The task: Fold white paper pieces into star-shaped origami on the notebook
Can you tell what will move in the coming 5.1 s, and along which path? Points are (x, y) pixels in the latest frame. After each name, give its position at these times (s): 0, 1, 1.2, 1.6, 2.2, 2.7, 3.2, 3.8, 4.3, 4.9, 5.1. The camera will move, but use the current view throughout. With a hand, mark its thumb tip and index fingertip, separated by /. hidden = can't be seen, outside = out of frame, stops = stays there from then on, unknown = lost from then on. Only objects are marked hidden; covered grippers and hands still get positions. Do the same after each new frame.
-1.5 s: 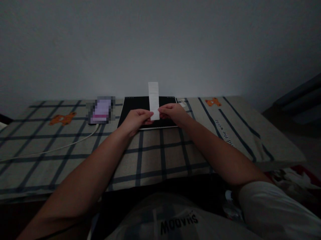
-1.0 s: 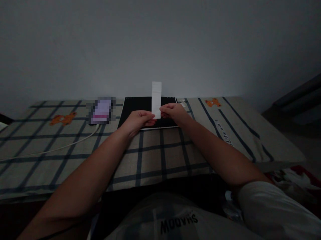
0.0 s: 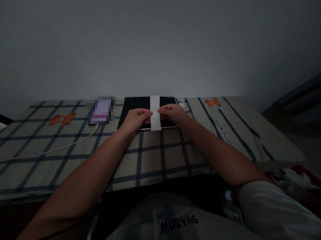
white paper piece: (155, 113) (156, 122) (154, 124) (153, 126) (156, 122) (155, 117) (154, 112) (155, 106) (155, 102) (153, 98) (154, 98)

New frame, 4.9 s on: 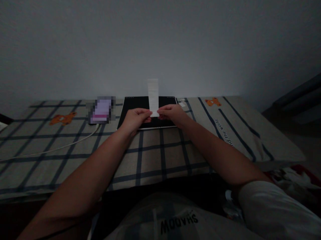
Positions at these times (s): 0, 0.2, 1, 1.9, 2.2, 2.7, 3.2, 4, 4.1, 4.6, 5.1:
white paper piece: (153, 98) (154, 97) (150, 99) (155, 102) (155, 99) (155, 100) (149, 96) (152, 97) (154, 100) (152, 107) (151, 111)
left hand: (153, 113)/(151, 113) (154, 115)/(153, 115) (152, 112)/(149, 103) (150, 109)/(150, 105) (148, 110)/(148, 106) (150, 105)/(153, 114) (141, 104)/(140, 106) (141, 107)/(141, 108) (143, 107)/(143, 109) (140, 109)/(141, 109) (140, 109)/(139, 100)
right hand: (156, 112)/(158, 111) (157, 110)/(159, 110) (154, 117)/(156, 116) (154, 114)/(155, 116) (154, 114)/(155, 114) (154, 115)/(153, 116) (161, 107)/(163, 111) (165, 107)/(168, 111) (165, 105)/(169, 110) (164, 112)/(163, 100) (162, 118)/(160, 120)

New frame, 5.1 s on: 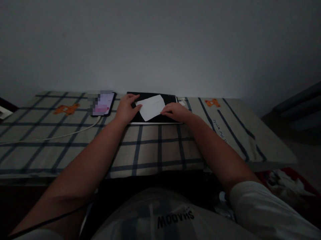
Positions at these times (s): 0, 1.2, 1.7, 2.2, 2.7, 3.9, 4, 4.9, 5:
white paper piece: (151, 107) (155, 102) (156, 103) (155, 105) (154, 109) (152, 114) stops
left hand: (140, 105)/(140, 96) (160, 125)/(157, 111) (161, 121)/(158, 112) (156, 117)/(155, 115) (147, 115)/(150, 110) (152, 121)/(153, 113) (152, 117)/(152, 114) (153, 120)/(149, 112) (154, 122)/(150, 111)
right hand: (162, 115)/(160, 116) (163, 109)/(156, 105) (164, 112)/(165, 115) (164, 112)/(164, 113) (162, 117)/(155, 116) (155, 125)/(155, 121) (155, 123)/(155, 120) (157, 124)/(155, 117) (157, 125)/(155, 117)

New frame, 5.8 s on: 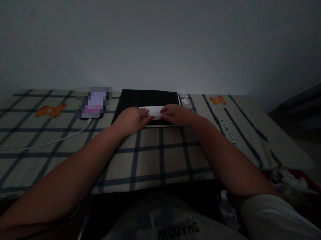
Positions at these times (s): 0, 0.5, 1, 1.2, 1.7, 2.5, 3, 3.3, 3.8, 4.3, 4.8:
white paper piece: (153, 113) (155, 112) (154, 113) (155, 112) (154, 112) (153, 111) (153, 111) (152, 111) (152, 111) (155, 111) (159, 116)
left hand: (153, 117)/(150, 119) (151, 113)/(148, 116) (150, 114)/(150, 115) (159, 125)/(158, 112) (160, 127)/(157, 112) (159, 128)/(155, 111) (158, 124)/(152, 110) (154, 121)/(154, 110) (156, 122)/(153, 110) (158, 129)/(155, 111) (157, 121)/(159, 124)
right hand: (160, 117)/(161, 121) (163, 110)/(167, 117) (163, 113)/(163, 113) (163, 113)/(163, 113) (162, 111)/(159, 112) (160, 113)/(158, 112) (164, 112)/(158, 110) (164, 111)/(156, 109) (165, 110)/(158, 109) (165, 107)/(161, 107) (167, 105)/(168, 104)

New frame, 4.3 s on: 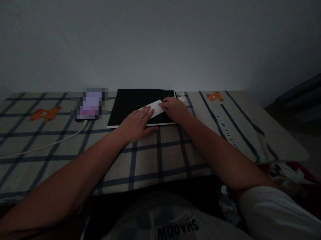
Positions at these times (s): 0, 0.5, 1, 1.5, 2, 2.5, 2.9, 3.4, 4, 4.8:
white paper piece: (152, 110) (156, 115) (153, 112) (154, 113) stops
left hand: (156, 128)/(152, 111) (154, 120)/(157, 123) (153, 120)/(155, 114) (153, 121)/(156, 114) (153, 121)/(156, 114) (153, 121)/(157, 114) stops
right hand: (162, 106)/(158, 106) (164, 104)/(165, 102) (160, 106)/(158, 102) (160, 109)/(157, 105) (156, 124)/(157, 105) (160, 113)/(158, 104) (161, 104)/(160, 104) (163, 102)/(162, 104) (164, 102)/(163, 103) (164, 106)/(163, 103)

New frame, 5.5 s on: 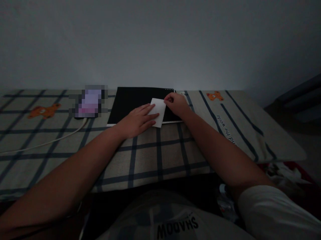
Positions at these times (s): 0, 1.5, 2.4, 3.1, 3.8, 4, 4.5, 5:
white paper piece: (156, 112) (149, 98) (152, 101) (149, 110) (149, 118) (147, 116) (149, 114) (154, 116)
left hand: (154, 122)/(158, 115) (140, 100)/(140, 96) (149, 111)/(146, 95) (149, 109)/(148, 106) (151, 109)/(149, 110) (148, 107)/(147, 109) (147, 105)/(147, 107) (149, 108)/(151, 110)
right hand: (166, 101)/(164, 101) (156, 104)/(151, 91) (155, 100)/(153, 100) (153, 103)/(154, 104) (150, 109)/(151, 110) (151, 107)/(153, 109) (152, 105)/(156, 106) (152, 109)/(154, 109)

